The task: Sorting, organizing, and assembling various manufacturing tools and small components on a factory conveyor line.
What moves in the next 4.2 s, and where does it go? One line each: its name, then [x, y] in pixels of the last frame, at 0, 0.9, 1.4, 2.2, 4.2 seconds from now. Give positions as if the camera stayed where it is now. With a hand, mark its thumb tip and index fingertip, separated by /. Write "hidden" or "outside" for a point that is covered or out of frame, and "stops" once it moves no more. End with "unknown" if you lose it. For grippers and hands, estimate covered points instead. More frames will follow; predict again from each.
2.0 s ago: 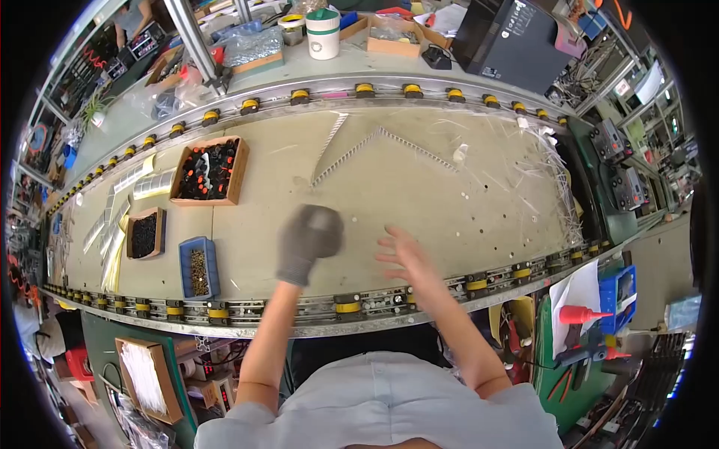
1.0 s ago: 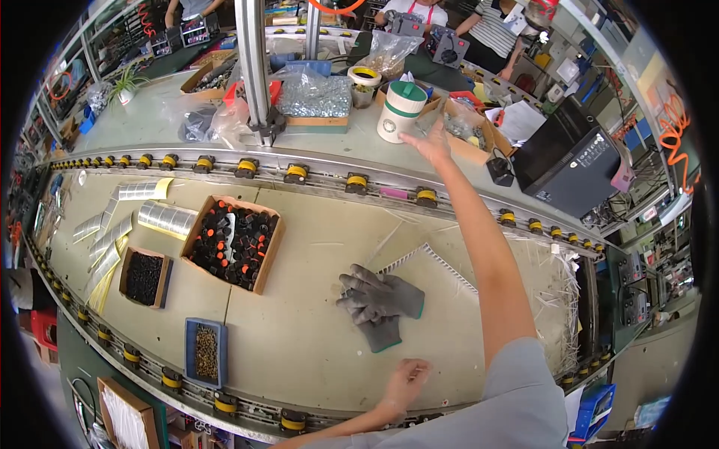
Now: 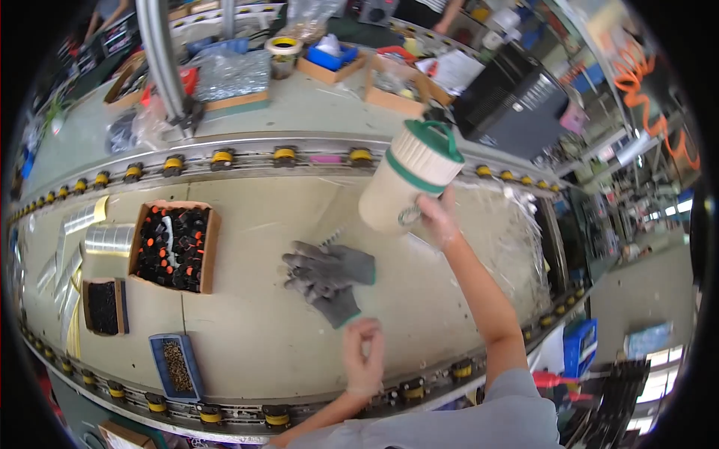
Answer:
cream cup with green band: [402, 189] outside outside [532, 441] [537, 436]
green and cream cup lid: [430, 147] outside outside [530, 443] [530, 443]
dark steel thermos: hidden [584, 407] [584, 407] [584, 407] outside
steel thermos cap: hidden [599, 409] [599, 409] [599, 409] outside
left hand: [381, 337]/[375, 327] outside/[515, 433] outside/[524, 440] outside/[536, 424] outside
right hand: [413, 200]/[424, 164] outside outside/[559, 440] [564, 421]/[564, 427] outside

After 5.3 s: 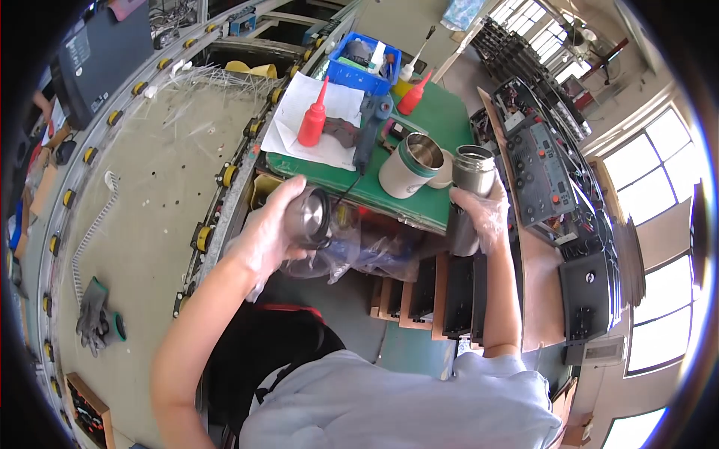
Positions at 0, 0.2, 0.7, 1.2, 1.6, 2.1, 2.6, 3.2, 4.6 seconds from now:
green and cream cup lid: [443, 169] [443, 169] [443, 169] [443, 169] [443, 169] [443, 169] [443, 169] [443, 169] [430, 201]
dark steel thermos: [469, 202] [469, 197] [477, 199] [438, 205] [385, 218] [453, 159] [499, 120] [450, 106] [443, 101]
steel thermos cap: [308, 218] [289, 231] [292, 240] [335, 204] [381, 200] [374, 204] [533, 93] [470, 91] [459, 80]
left hand: [303, 176]/[320, 197] [278, 190]/[300, 208] [284, 195]/[299, 219] [347, 195]/[336, 183] [394, 230]/[394, 181] [408, 273]/[419, 231] [396, 205]/[373, 151] [426, 205]/[392, 154] [423, 195]/[389, 135]
right hand: [455, 191]/[469, 166] [449, 185]/[469, 165] [459, 189]/[478, 174] [425, 206]/[439, 176] [350, 253]/[374, 202] [356, 283]/[355, 229] [505, 112]/[505, 98] [445, 97]/[459, 96] [448, 174]/[421, 161]

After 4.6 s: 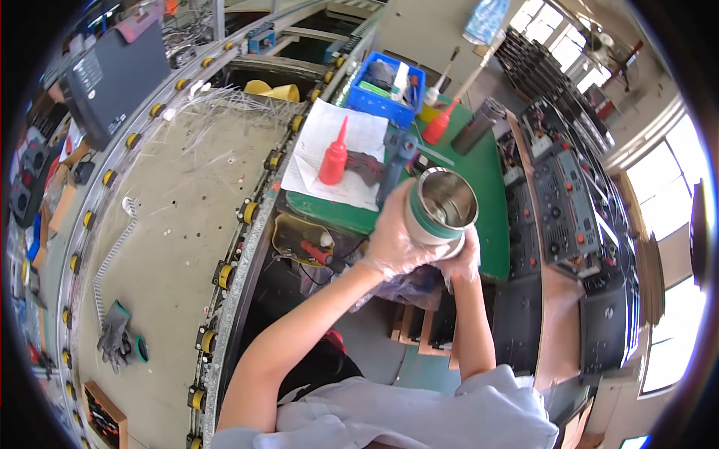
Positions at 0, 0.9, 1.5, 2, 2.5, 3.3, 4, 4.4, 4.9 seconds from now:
cream cup with green band: [439, 210] [287, 415] outside hidden hidden outside outside [232, 281] [299, 262]
green and cream cup lid: [454, 245] [372, 303] [395, 282] [400, 269] [401, 270] [427, 256] hidden hidden [413, 219]
left hand: [446, 247]/[413, 182] [299, 408]/[236, 345] outside/[178, 410] outside/[137, 441] outside outside outside [250, 410]/[153, 309] [340, 318]/[284, 225]
right hand: [473, 218]/[447, 202] [470, 304]/[389, 229] [474, 273]/[404, 216] [469, 263]/[403, 213] [464, 278]/[397, 225] [476, 268]/[417, 220] [490, 263]/[443, 219] [490, 247]/[446, 210] [463, 270]/[420, 159]

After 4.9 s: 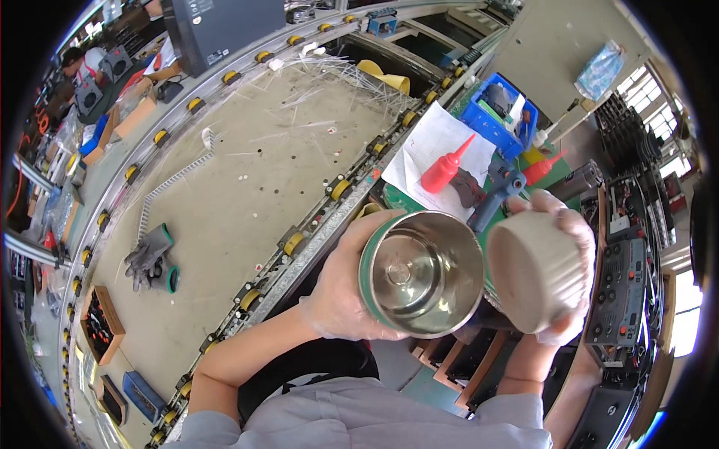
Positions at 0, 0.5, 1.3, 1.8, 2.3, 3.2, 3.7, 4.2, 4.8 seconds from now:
cream cup with green band: [420, 274] [298, 260] [83, 185] stops
green and cream cup lid: [535, 271] [198, 274] [72, 176] stops
grey work glove with green cuff: [149, 251] [149, 251] [149, 251] [149, 251] [149, 251] [149, 251] [149, 251] [152, 275] [165, 262]
left hand: [417, 334]/[399, 222] [349, 287]/[313, 193] [100, 183]/[77, 191] [105, 202]/[85, 207] [139, 265]/[132, 250] [184, 295]/[173, 289] [180, 281]/[174, 275] [162, 277]/[154, 285] [178, 275]/[173, 278]
right hand: [559, 334]/[555, 214] [330, 288]/[253, 242] [134, 189]/[110, 174] [195, 244]/[178, 230] [318, 336]/[320, 333] [215, 299]/[216, 295] [177, 232]/[188, 214] [168, 274]/[161, 272] [169, 251]/[160, 258]

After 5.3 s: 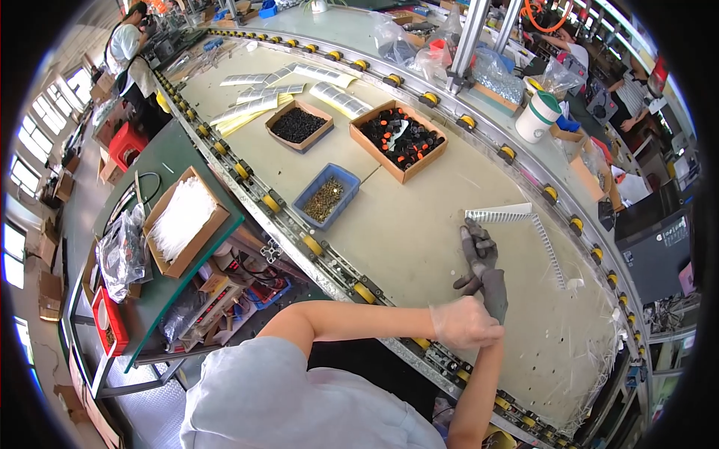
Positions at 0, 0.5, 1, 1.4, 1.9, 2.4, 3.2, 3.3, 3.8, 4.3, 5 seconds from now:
grey work glove with green cuff: [489, 286] [461, 240] hidden hidden hidden hidden hidden hidden hidden hidden hidden
blue bin of brass parts: [326, 198] [326, 198] [329, 197] [349, 214] [369, 207] [371, 212] [327, 194] [322, 195] [314, 197] stops
small cardboard box of black screws: [299, 126] [299, 126] [301, 122] [315, 145] [334, 164] [339, 175] [359, 167] [356, 169] stops
left hand: [492, 340]/[487, 333] [469, 312]/[465, 303] [317, 152]/[318, 144] [324, 172]/[325, 170] [338, 193]/[351, 188] [305, 174]/[303, 162] [322, 163]/[322, 157] [321, 164]/[322, 158] [323, 168]/[327, 162] [261, 116]/[256, 109] [270, 100]/[275, 93]
right hand: [469, 285]/[468, 265] [430, 219]/[434, 201] [352, 214]/[343, 206] [370, 234]/[365, 233] [390, 222]/[384, 219] [386, 230]/[381, 229] [310, 211]/[311, 208] [303, 217]/[305, 212] [393, 164]/[397, 152] [397, 179]/[394, 157] [399, 179]/[397, 161]

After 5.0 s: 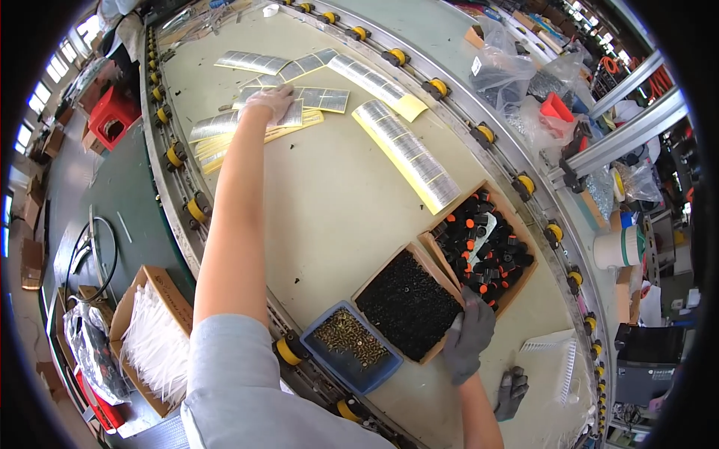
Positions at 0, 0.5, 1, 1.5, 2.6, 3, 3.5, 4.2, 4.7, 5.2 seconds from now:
stack of silver label sheets: [256, 121] [263, 151] [321, 233] [324, 252] [352, 241] [349, 235] stops
silver label sheet: [252, 62] [252, 62] [252, 62] [252, 62] [252, 62] [250, 59] [286, 118] [280, 117] [280, 117] [287, 115]
silver label sheet: [301, 67] [301, 67] [301, 67] [301, 67] [301, 67] [301, 67] [299, 70] [291, 90] [254, 128] [279, 131]
left hand: [283, 106]/[292, 92] [306, 130]/[273, 116] [350, 198]/[338, 175] [298, 263]/[312, 193] [339, 231]/[331, 219] [291, 72]/[268, 76] [283, 110]/[273, 114] [284, 136]/[270, 116] [261, 119]/[242, 127] [261, 148]/[275, 109]
right hand: [463, 318]/[469, 292] [460, 313]/[467, 289] [459, 301]/[464, 279] [456, 297]/[463, 274] [456, 323]/[464, 294] [455, 326]/[463, 304] [459, 329]/[465, 314] [459, 323]/[466, 304] stops

